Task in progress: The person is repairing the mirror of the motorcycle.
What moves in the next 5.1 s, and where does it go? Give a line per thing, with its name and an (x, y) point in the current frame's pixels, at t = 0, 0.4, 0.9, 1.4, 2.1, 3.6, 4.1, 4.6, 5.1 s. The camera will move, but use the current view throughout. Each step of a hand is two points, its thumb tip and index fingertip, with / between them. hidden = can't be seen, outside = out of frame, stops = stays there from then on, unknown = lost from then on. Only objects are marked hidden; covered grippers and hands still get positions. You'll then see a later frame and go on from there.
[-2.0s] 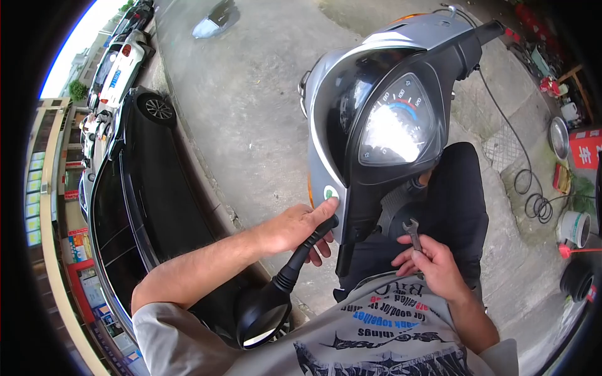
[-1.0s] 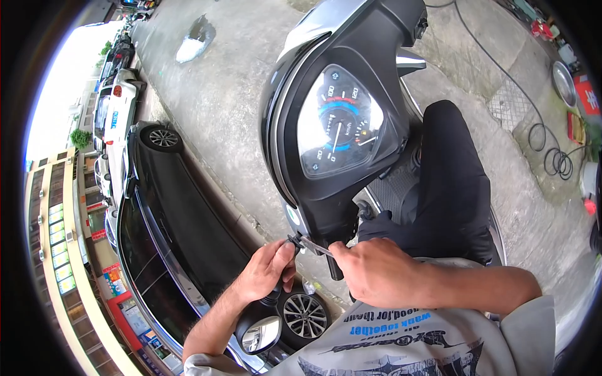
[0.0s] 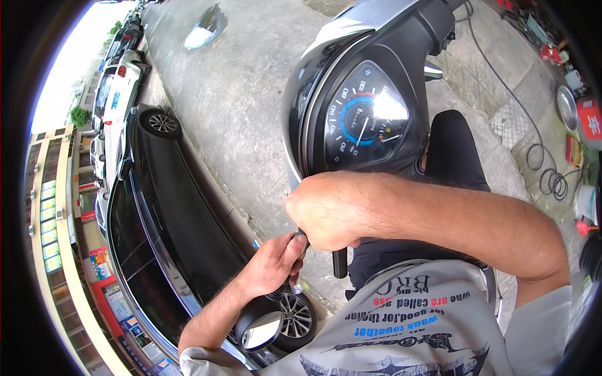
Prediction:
metal open-end wrench: (327, 235) (333, 234) (342, 233) (340, 238) (347, 248) (345, 250) (354, 242) (504, 98) outside
black rear-view mirror with stalk: (262, 317) (268, 319) (271, 319) (279, 322) (282, 322) stops
left hand: (304, 237)/(295, 260) (308, 236)/(303, 261) (303, 252)/(306, 271) (313, 257)/(314, 268) (315, 253)/(315, 266) (314, 251)/(315, 264) (319, 251)/(323, 266) (322, 250)/(305, 248) (323, 239)/(307, 241)
right hand: (339, 233)/(347, 238) (343, 239)/(348, 234) (342, 244)/(354, 260) (347, 249)/(365, 254) (348, 255)/(369, 267) (343, 259)/(367, 271) (358, 250)/(377, 262) (496, 118)/(487, 124) unknown

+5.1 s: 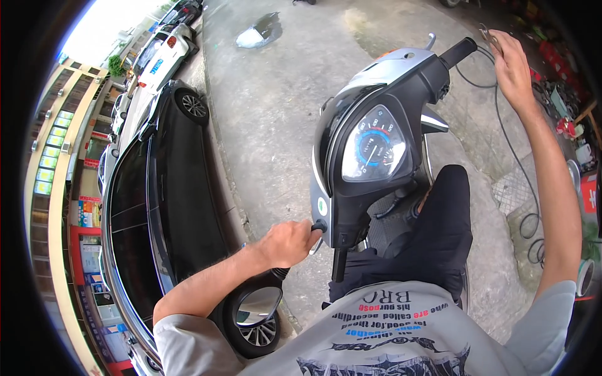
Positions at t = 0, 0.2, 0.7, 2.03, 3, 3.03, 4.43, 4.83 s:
metal open-end wrench: (491, 41) (472, 34) (459, 31) (508, 122) (508, 123) (508, 123) (506, 117) (492, 112)
black rear-view mirror with stalk: (262, 298) (263, 298) (261, 293) (261, 293) (182, 172) (182, 172) (190, 175) (190, 175)
scooter handlebar with speedometer: (373, 150) (374, 150) (371, 153) (395, 113) (392, 114) (392, 114) (392, 119) (378, 121)
left hand: (317, 235)/(303, 234) (318, 228)/(313, 249) (285, 228)/(303, 242) (257, 171)/(249, 154) (235, 146)/(241, 137) (239, 145)/(243, 137) (267, 175)/(274, 183) (272, 169)/(274, 175)
right hand: (496, 44)/(492, 30) (479, 42)/(473, 36) (466, 39)/(462, 36) (506, 132)/(508, 132) (504, 129)/(507, 130) (504, 129)/(507, 130) (503, 124)/(507, 125) (493, 126)/(497, 123)

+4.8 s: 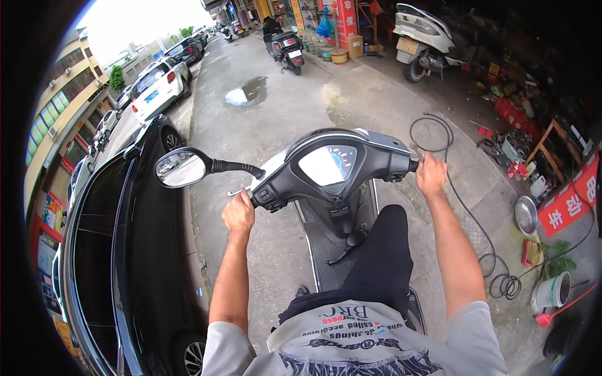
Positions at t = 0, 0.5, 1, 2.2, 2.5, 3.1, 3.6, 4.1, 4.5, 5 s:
metal open-end wrench: (420, 153) (420, 149) (421, 148) (421, 152) (423, 149) (432, 151) (437, 156) (439, 159) (438, 156) (285, 213)
black rear-view mirror with stalk: (186, 167) (186, 167) (186, 167) (188, 178) (187, 179) (190, 177) (190, 184) stops
scooter handlebar with speedometer: (329, 166) (330, 166) (333, 166) (334, 167) (335, 167) (340, 170) (349, 183) (354, 189) (355, 184) (329, 167)
left hand: (244, 190)/(244, 199) (244, 192)/(244, 198) (249, 198)/(249, 204) (198, 191)/(191, 178) (197, 187)/(188, 176) (226, 184)/(220, 172) (229, 170)/(228, 170) (224, 173)/(226, 171) (229, 172)/(230, 172) (269, 212)/(267, 198)
right hand: (421, 164)/(424, 161) (421, 159)/(424, 157) (423, 156)/(427, 153) (423, 156)/(426, 153) (423, 156)/(426, 153) (437, 144)/(432, 150) (433, 157)/(433, 161) (436, 159)/(439, 159) (436, 156)/(439, 158) (293, 220)/(298, 220)

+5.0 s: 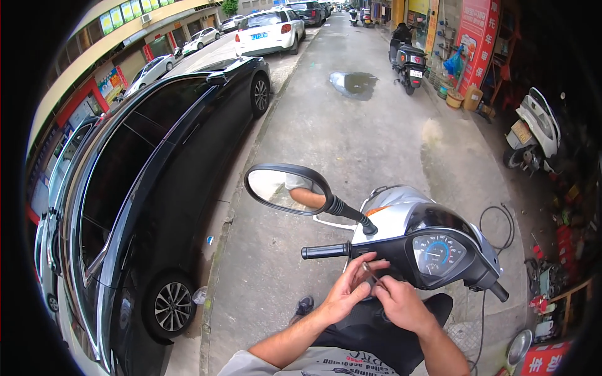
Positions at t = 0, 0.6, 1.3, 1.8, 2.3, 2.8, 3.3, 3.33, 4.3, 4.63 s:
metal open-end wrench: (373, 275) (271, 231) (272, 225) (271, 224) (271, 233) (344, 316) (283, 274) (289, 271) (330, 206) (306, 252)
black rear-view mirror with stalk: (292, 190) (293, 189) (292, 191) (290, 190) (293, 189) (332, 145) stops
scooter handlebar with speedometer: (435, 256) (435, 256) (435, 256) (435, 256) (435, 256) (435, 256) (435, 256) (435, 256) (419, 253) (437, 250)
left hand: (366, 278)/(367, 255) (240, 197)/(246, 184) (241, 188)/(253, 184) (240, 187)/(252, 189) (244, 194)/(253, 191) (341, 294)/(341, 300) (273, 247)/(282, 246) (280, 243)/(290, 242) (329, 207)/(332, 210) (290, 274)/(294, 280)
right hand: (379, 289)/(380, 288) (335, 208)/(332, 196) (354, 192)/(354, 189) (327, 219)/(329, 201) (332, 217)/(336, 196) (339, 327)/(337, 326) (338, 325)/(333, 325) (339, 325)/(335, 326) (367, 313)/(365, 316) (371, 315)/(368, 316)

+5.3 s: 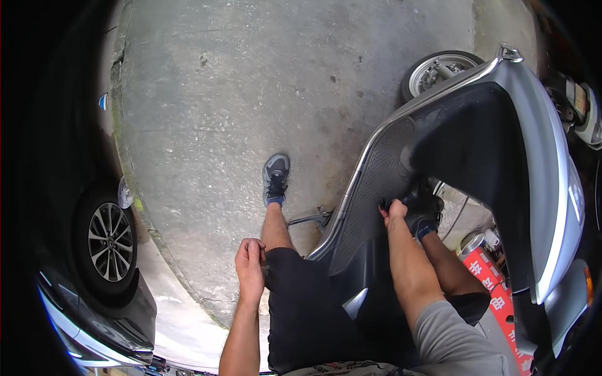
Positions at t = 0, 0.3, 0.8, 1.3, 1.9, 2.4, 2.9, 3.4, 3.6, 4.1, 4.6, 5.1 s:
metal open-end wrench: (262, 256) (319, 257) (319, 328) outside outside outside outside outside outside outside outside outside
black rear-view mirror with stalk: (399, 199) (387, 203) (334, 297) outside outside hidden outside outside outside outside outside hidden
left hand: (255, 239)/(265, 247) (330, 252)/(329, 256) (351, 338)/(349, 300) outside outside outside outside outside outside outside outside outside
right hand: (393, 198)/(393, 199) (376, 242)/(374, 242) (386, 328)/(386, 317) (448, 362)/(453, 348) outside/(492, 375) outside outside (476, 357)/(475, 354) (486, 361)/(483, 356) (485, 368)/(480, 364) (483, 370)/(478, 368) (495, 366)/(481, 375)

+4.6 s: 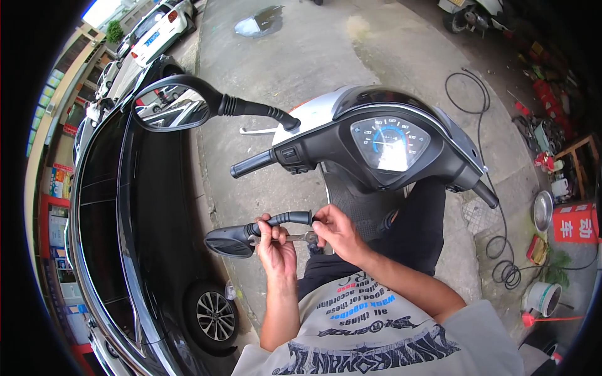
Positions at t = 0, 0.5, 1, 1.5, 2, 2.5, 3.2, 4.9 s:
metal open-end wrench: (293, 238) (323, 244) (357, 226) (391, 206) (423, 186) (413, 193) (408, 193) (473, 156)
black rear-view mirror with stalk: (241, 238) (248, 245) (357, 182) (379, 154) (377, 136) (369, 143) (359, 141) (526, 114)
left hand: (259, 223)/(262, 218) (301, 237)/(284, 226) (424, 208)/(397, 188) (436, 189)/(408, 171) (412, 161)/(395, 146) (399, 164)/(386, 147) (394, 164)/(386, 147) (497, 164)/(491, 161)
right hand: (316, 220)/(318, 224) (357, 221)/(346, 237) (429, 219)/(417, 230) (440, 209)/(426, 213) (443, 195)/(430, 203) (444, 198)/(427, 206) (438, 199)/(426, 208) (520, 173)/(509, 171)

